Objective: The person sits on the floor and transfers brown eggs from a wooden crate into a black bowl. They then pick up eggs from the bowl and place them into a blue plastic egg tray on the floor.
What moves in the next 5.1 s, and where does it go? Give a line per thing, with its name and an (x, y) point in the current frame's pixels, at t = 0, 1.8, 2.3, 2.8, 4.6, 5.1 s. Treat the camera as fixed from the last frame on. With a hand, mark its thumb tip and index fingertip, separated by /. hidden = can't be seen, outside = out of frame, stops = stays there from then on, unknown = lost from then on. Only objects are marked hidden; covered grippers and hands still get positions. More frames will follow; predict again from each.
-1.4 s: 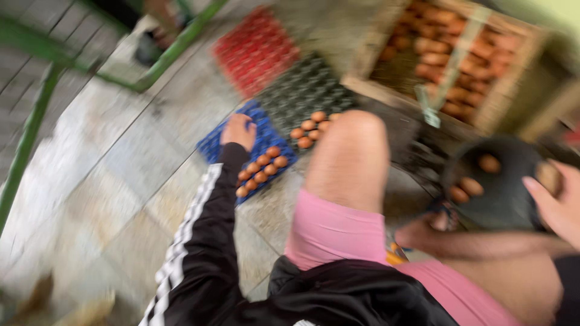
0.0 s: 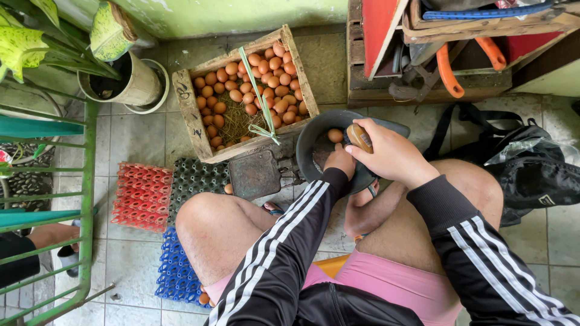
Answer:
wooden scrub brush: (359, 139) hidden (361, 131) (338, 137) hidden hidden
brown egg: hidden (193, 251) (188, 244) hidden (191, 264) (191, 264)
brown egg: (335, 177) (335, 177) (335, 177) (335, 177) (234, 180) (167, 261)
left hand: (356, 161)/(345, 155) (212, 237)/(202, 241) (208, 232)/(200, 234) (193, 159)/(192, 157) (247, 183)/(232, 175) (186, 255)/(173, 257)

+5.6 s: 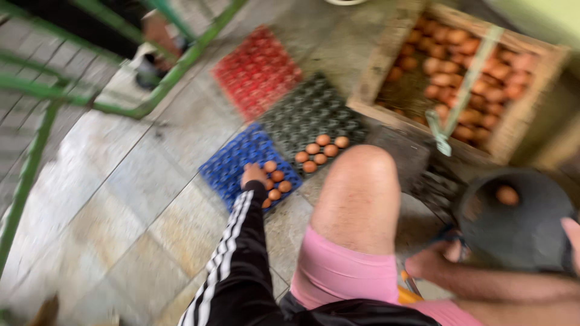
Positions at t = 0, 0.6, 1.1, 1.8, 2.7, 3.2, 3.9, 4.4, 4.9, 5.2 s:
wooden scrub brush: hidden outside outside outside hidden hidden (577, 221) (576, 220) (573, 223) (575, 228)
brown egg: (507, 195) (507, 195) (505, 186) (477, 172) (466, 131) (234, 152) (244, 183) (243, 190) stops
left hand: (264, 176)/(257, 172) (338, 74)/(337, 64) (490, 190)/(491, 184) (473, 181)/(469, 177) (453, 142)/(464, 119) (244, 153)/(233, 144) (251, 187)/(248, 187) (255, 121)/(246, 126) (411, 89)/(406, 82) (416, 110)/(414, 95)

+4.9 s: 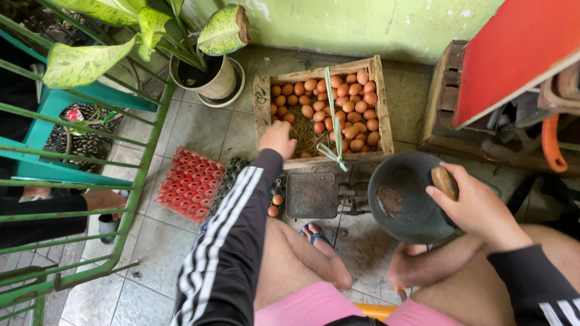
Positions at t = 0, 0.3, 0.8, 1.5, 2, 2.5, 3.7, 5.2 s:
wooden scrub brush: (443, 183) (455, 185) (455, 185) (435, 181) (371, 225) (383, 204) (357, 219) (354, 223)
brown egg: hidden hidden (316, 123) (321, 137) (358, 214) (366, 213) (344, 209) (345, 208)
left hand: (293, 138)/(288, 135) (326, 143)/(318, 132) (318, 137)/(319, 129) (319, 132)/(322, 130) (358, 203)/(367, 211) (357, 197)/(367, 204) (343, 194)/(350, 204) (342, 192)/(349, 199)
right hand: (430, 191)/(441, 166) (441, 191)/(450, 167) (441, 190)/(451, 167) (423, 186)/(431, 163) (366, 227)/(372, 196) (372, 209)/(381, 181) (354, 222)/(361, 194) (352, 223)/(356, 195)

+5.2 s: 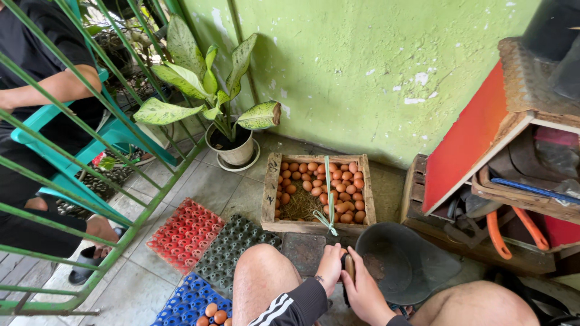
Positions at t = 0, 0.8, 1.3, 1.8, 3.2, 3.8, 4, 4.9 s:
wooden scrub brush: (349, 268) (356, 259) (380, 242) (350, 268) (349, 268) (364, 248) (365, 248) (349, 263)
brown egg: (340, 261) (344, 266) (359, 274) (340, 261) (339, 263) (350, 266) (351, 265) (339, 259)
left hand: (339, 244)/(343, 253) (344, 251)/(345, 265) (354, 254)/(357, 270) (342, 244)/(345, 256) (341, 247)/(345, 257) (349, 250)/(351, 262) (352, 253)/(352, 265) (341, 245)/(345, 256)
right hand: (347, 267)/(352, 244) (355, 258)/(363, 240) (370, 246)/(378, 230) (349, 266)/(355, 244) (348, 266)/(355, 244) (359, 255)/(367, 237) (363, 251)/(369, 234) (349, 263)/(354, 242)

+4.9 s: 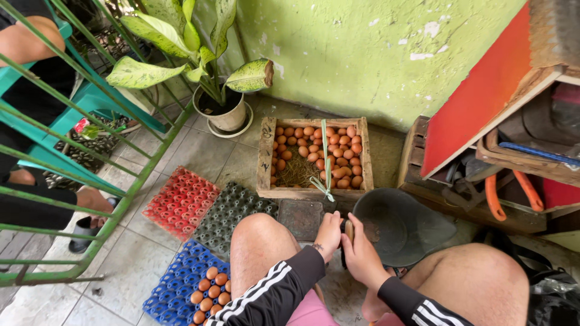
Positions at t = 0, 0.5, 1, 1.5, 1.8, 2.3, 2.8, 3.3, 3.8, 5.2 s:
wooden scrub brush: (348, 232) (376, 212) (351, 232) (367, 214) (355, 223) (369, 213) (350, 230) (375, 210) (349, 234) (358, 214)
brown egg: (337, 227) (356, 240) (340, 227) (352, 233) (342, 230) (352, 233) (339, 226) (356, 235) (339, 227) (342, 225)
left hand: (339, 214)/(343, 224) (352, 221)/(351, 239) (341, 213)/(345, 224) (352, 219)/(356, 231) (344, 216)/(348, 228) (352, 220)/(357, 230) (342, 211)/(347, 219) (353, 221)/(359, 227) (341, 211)/(346, 219) (341, 213)/(345, 220)
right hand: (348, 232)/(353, 211) (366, 217)/(375, 201) (349, 232)/(357, 211) (364, 217)/(372, 198) (354, 223)/(361, 203) (363, 218)/(371, 197) (350, 227)/(356, 204) (367, 214)/(376, 195) (349, 230)/(355, 207) (354, 216)/(362, 197)

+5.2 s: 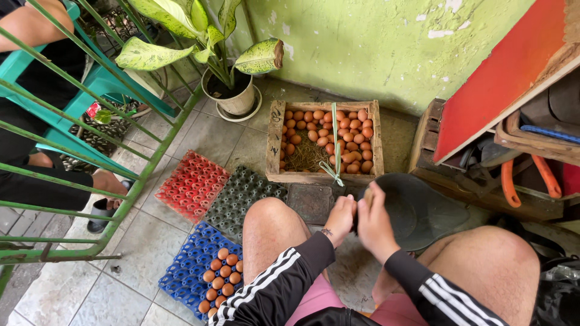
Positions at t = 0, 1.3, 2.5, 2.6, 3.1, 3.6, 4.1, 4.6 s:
wooden scrub brush: (367, 197) (374, 193) (373, 191) (355, 208) (364, 201) (374, 193) (354, 214) (371, 194)
right hand: (363, 200)/(371, 181) (369, 196)/(377, 178) (366, 194)/(375, 177) (352, 208)/(359, 188) (361, 202)/(368, 183) (368, 197)/(376, 180) (352, 212)/(360, 192) (366, 199)/(374, 180)

